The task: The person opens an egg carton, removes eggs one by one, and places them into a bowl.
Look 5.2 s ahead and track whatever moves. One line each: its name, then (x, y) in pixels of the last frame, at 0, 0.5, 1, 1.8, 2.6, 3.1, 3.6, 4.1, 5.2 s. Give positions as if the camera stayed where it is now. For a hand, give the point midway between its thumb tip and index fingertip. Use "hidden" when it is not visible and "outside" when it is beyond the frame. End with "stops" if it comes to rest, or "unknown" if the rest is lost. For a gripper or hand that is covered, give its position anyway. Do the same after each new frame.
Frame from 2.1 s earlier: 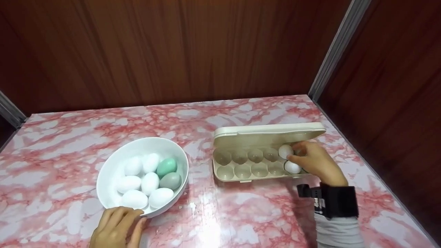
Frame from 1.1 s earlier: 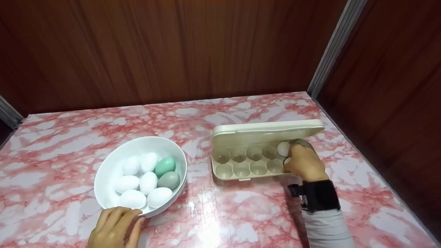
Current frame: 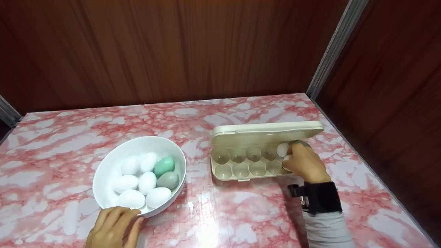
white egg: (286, 162) (284, 159) (280, 158) (259, 161) (236, 168) (221, 175) (207, 174) (177, 172) (139, 155)
right hand: (291, 162) (288, 159) (281, 157) (262, 157) (238, 164) (224, 170) (208, 171) (180, 168) (139, 154)

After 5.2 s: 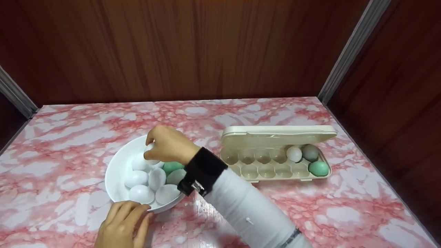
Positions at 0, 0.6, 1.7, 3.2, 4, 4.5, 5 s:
white egg: (151, 152) (148, 165) stops
right hand: (151, 150) (150, 157) (167, 139) (289, 147) (296, 144) (295, 151) (296, 151)

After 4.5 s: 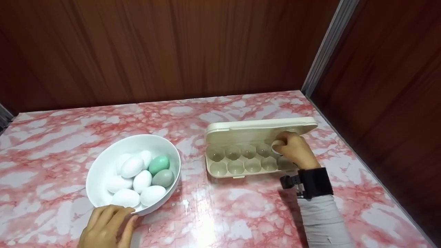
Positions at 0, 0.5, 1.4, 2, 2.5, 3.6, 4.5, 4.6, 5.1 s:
white egg: (278, 146) (278, 145) (277, 145) (277, 144) (275, 142) (258, 145) (237, 153) (234, 154) (220, 161)
right hand: (279, 144) (280, 144) (280, 144) (280, 142) (278, 139) (261, 142) (240, 150) (236, 152) (221, 159)

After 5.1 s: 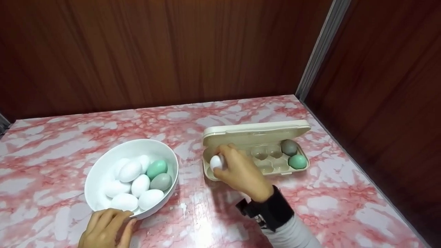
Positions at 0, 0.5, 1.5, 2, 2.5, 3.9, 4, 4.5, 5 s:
white egg: (216, 163) (193, 165) (144, 163) (126, 151) (105, 156) (108, 174) stops
right hand: (218, 162) (195, 166) (147, 162) (128, 151) (106, 155) (111, 171) (112, 170) (111, 171) (117, 160)

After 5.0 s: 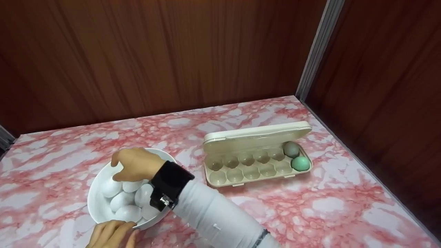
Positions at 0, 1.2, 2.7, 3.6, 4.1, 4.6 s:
right hand: (118, 170) (198, 154) (299, 146) (297, 164) (296, 160) (297, 156)

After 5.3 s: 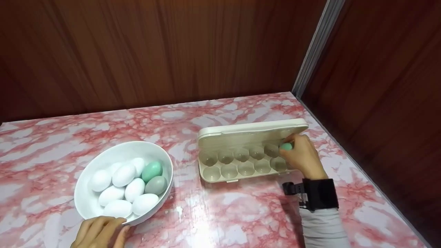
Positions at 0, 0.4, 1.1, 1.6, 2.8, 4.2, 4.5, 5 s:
green egg: (286, 148) (276, 147) (251, 152) (231, 163) (173, 185) (109, 151) (120, 154) (127, 156)
right hand: (285, 145) (276, 144) (251, 150) (230, 162) (171, 185) (111, 151) (123, 150) (129, 151)

